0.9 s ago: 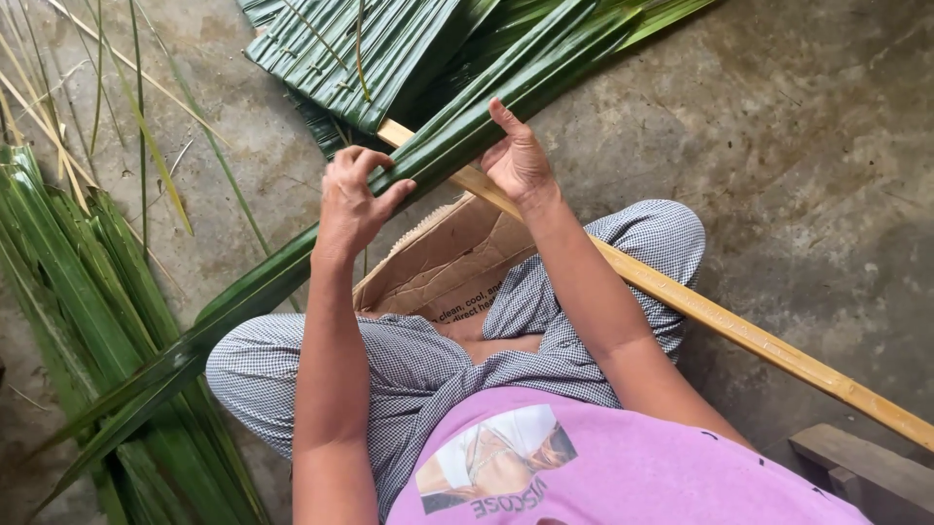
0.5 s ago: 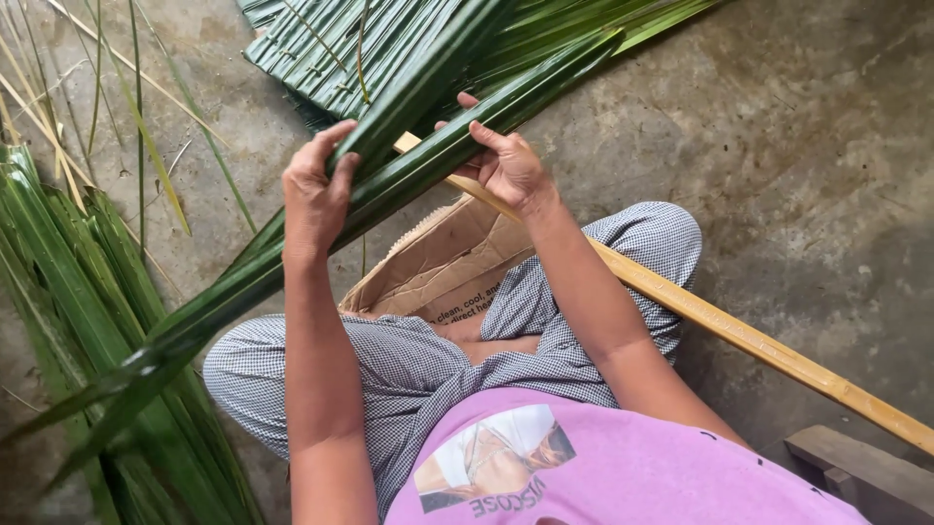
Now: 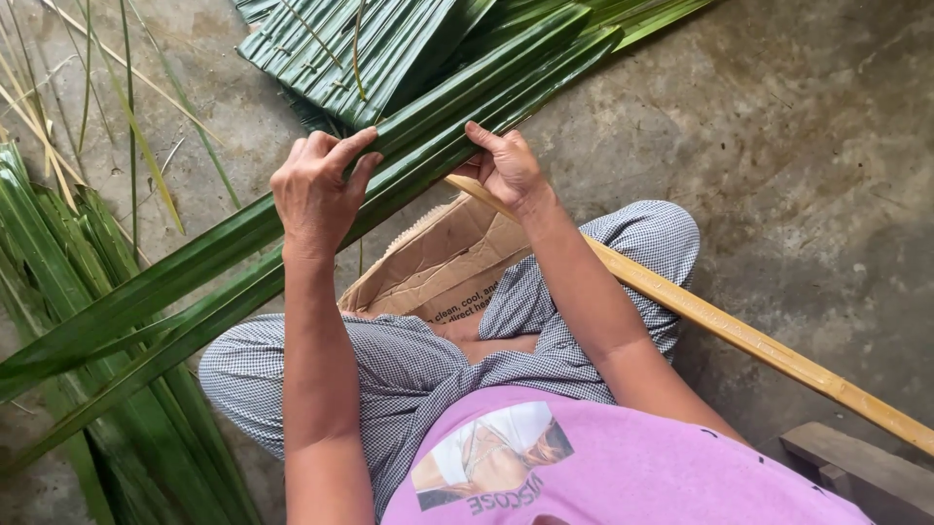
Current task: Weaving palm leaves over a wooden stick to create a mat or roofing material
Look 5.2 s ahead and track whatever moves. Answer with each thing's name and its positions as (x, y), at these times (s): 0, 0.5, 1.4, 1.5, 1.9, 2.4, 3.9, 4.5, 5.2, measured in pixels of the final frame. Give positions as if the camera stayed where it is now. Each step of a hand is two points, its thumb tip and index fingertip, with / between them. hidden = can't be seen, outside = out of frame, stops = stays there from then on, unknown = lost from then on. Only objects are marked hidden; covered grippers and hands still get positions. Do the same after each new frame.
bunch of long green palm leaves: (372, 172) (374, 176) (375, 179) (378, 177) (387, 180) (389, 179) (346, 187) (357, 189) (360, 187)
left hand: (378, 156)/(373, 136) (385, 161)/(381, 140) (391, 168)/(386, 147) (392, 167)/(386, 147) (395, 170)/(390, 144) (399, 169)/(393, 143) (368, 161)/(357, 134) (396, 176)/(361, 144) (398, 181)/(363, 144)
right hand: (470, 124)/(463, 121) (461, 128)/(454, 129) (460, 123)/(452, 136) (460, 123)/(453, 135) (460, 122)/(455, 132) (461, 125)/(459, 129) (418, 105)/(416, 107) (401, 118)/(400, 119) (405, 123)/(404, 123)

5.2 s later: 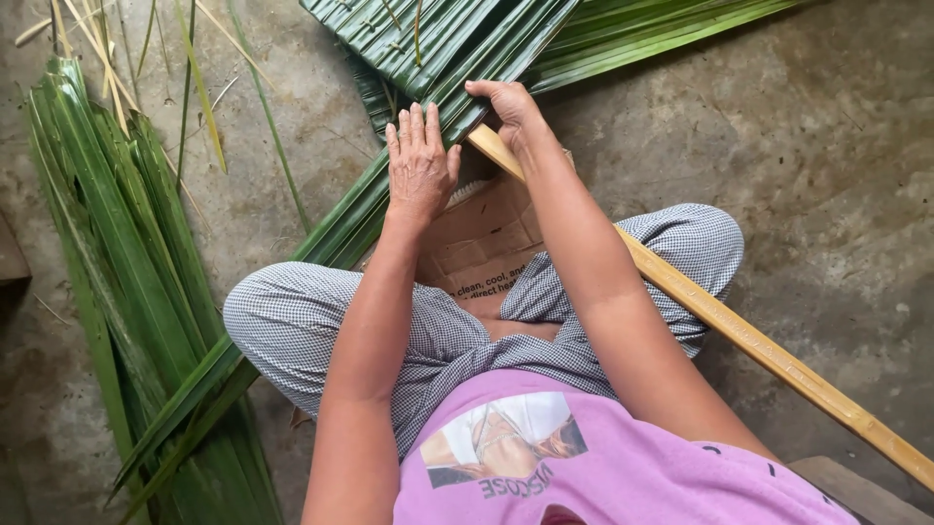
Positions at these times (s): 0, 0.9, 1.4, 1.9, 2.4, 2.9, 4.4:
bunch of long green palm leaves: (416, 150) (420, 145) (445, 130) (466, 95) (440, 92) (467, 78) (479, 108)
long flat wooden stick: (686, 293) (686, 293) (693, 296) (699, 311) (672, 315) (663, 309) (678, 334)
left hand: (456, 149)/(427, 106) (402, 151)/(406, 156) (432, 150)/(432, 160) (456, 89)/(441, 131) (425, 77)/(408, 95) (428, 71)/(417, 82) (450, 106)/(438, 118)
right hand: (473, 90)/(471, 89) (471, 92)/(469, 93) (475, 91)/(472, 91) (463, 87)/(475, 94) (456, 85)/(465, 88) (509, 66)/(481, 138) (529, 46)/(529, 79)

